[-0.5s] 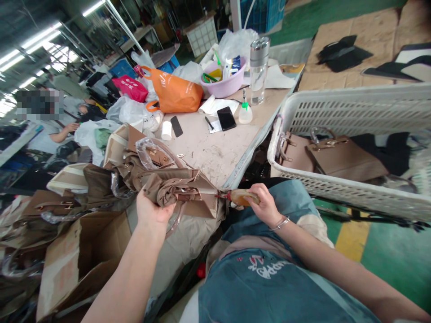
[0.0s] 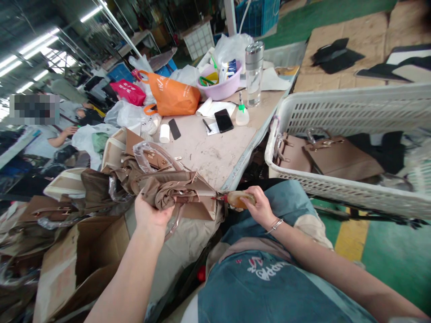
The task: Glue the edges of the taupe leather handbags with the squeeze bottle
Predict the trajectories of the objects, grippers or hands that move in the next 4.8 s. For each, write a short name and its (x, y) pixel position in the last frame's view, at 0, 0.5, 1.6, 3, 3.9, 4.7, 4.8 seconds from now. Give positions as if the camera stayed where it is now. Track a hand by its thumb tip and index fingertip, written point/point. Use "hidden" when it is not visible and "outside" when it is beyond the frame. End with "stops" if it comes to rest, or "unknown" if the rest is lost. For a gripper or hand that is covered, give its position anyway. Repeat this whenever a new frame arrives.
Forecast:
amber glue squeeze bottle with red nozzle: (239, 199) (240, 196) (239, 196) (240, 189) (240, 193) (240, 185) (239, 183)
left hand: (152, 185)/(157, 178) (154, 182)/(158, 178) (160, 174)/(164, 169) stops
right hand: (243, 197)/(244, 194) (244, 195)/(244, 191) (243, 193)/(243, 191) (245, 188)/(244, 185) (244, 191)/(244, 189) (244, 183)/(245, 181) (243, 181)/(245, 179)

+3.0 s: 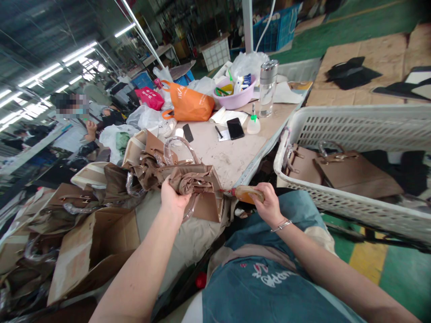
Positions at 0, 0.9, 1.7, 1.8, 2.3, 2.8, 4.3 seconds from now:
amber glue squeeze bottle with red nozzle: (248, 194) (247, 198) (248, 190) (248, 188) (247, 192) (248, 175) (249, 176)
right hand: (252, 194)/(252, 191) (251, 197)/(251, 194) (252, 189)/(253, 187) (251, 187)/(253, 185) (250, 190)/(252, 189) (251, 173)/(255, 169) (251, 172)/(255, 170)

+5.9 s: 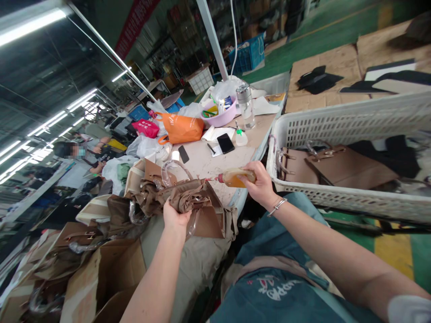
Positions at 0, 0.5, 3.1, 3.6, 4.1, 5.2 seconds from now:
taupe leather handbag: (199, 206) (199, 208) (185, 165) (173, 166) (174, 162) (199, 159)
amber glue squeeze bottle with red nozzle: (237, 178) (241, 181) hidden hidden (267, 175) (262, 175)
left hand: (176, 196)/(178, 190) (176, 195)/(178, 191) (194, 173)/(195, 174) (184, 173)/(185, 174) (187, 164)/(180, 169) (195, 175)/(184, 167)

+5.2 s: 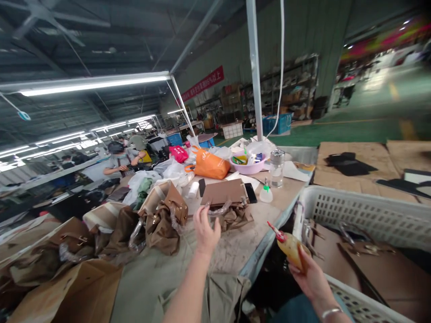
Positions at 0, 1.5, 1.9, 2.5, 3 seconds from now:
taupe leather handbag: (226, 203) (217, 182) (218, 176) (230, 178) (230, 178)
amber glue squeeze bottle with red nozzle: (292, 249) hidden hidden (293, 249) (282, 254)
left hand: (217, 218)/(209, 206) (200, 181)/(205, 184) (204, 180)/(209, 182) (215, 202)/(211, 202) (282, 281)/(265, 252)

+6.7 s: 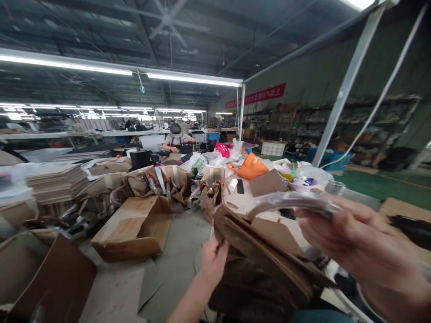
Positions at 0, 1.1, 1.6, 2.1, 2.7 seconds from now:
taupe leather handbag: (266, 260) (221, 263) (224, 261) (241, 263) (238, 263)
left hand: (228, 241)/(231, 240) (204, 273)/(213, 273) unknown
right hand: (337, 219)/(309, 219) (244, 272)/(235, 261) (231, 302)/(224, 274) (242, 276)/(236, 262) (239, 271)/(235, 257)

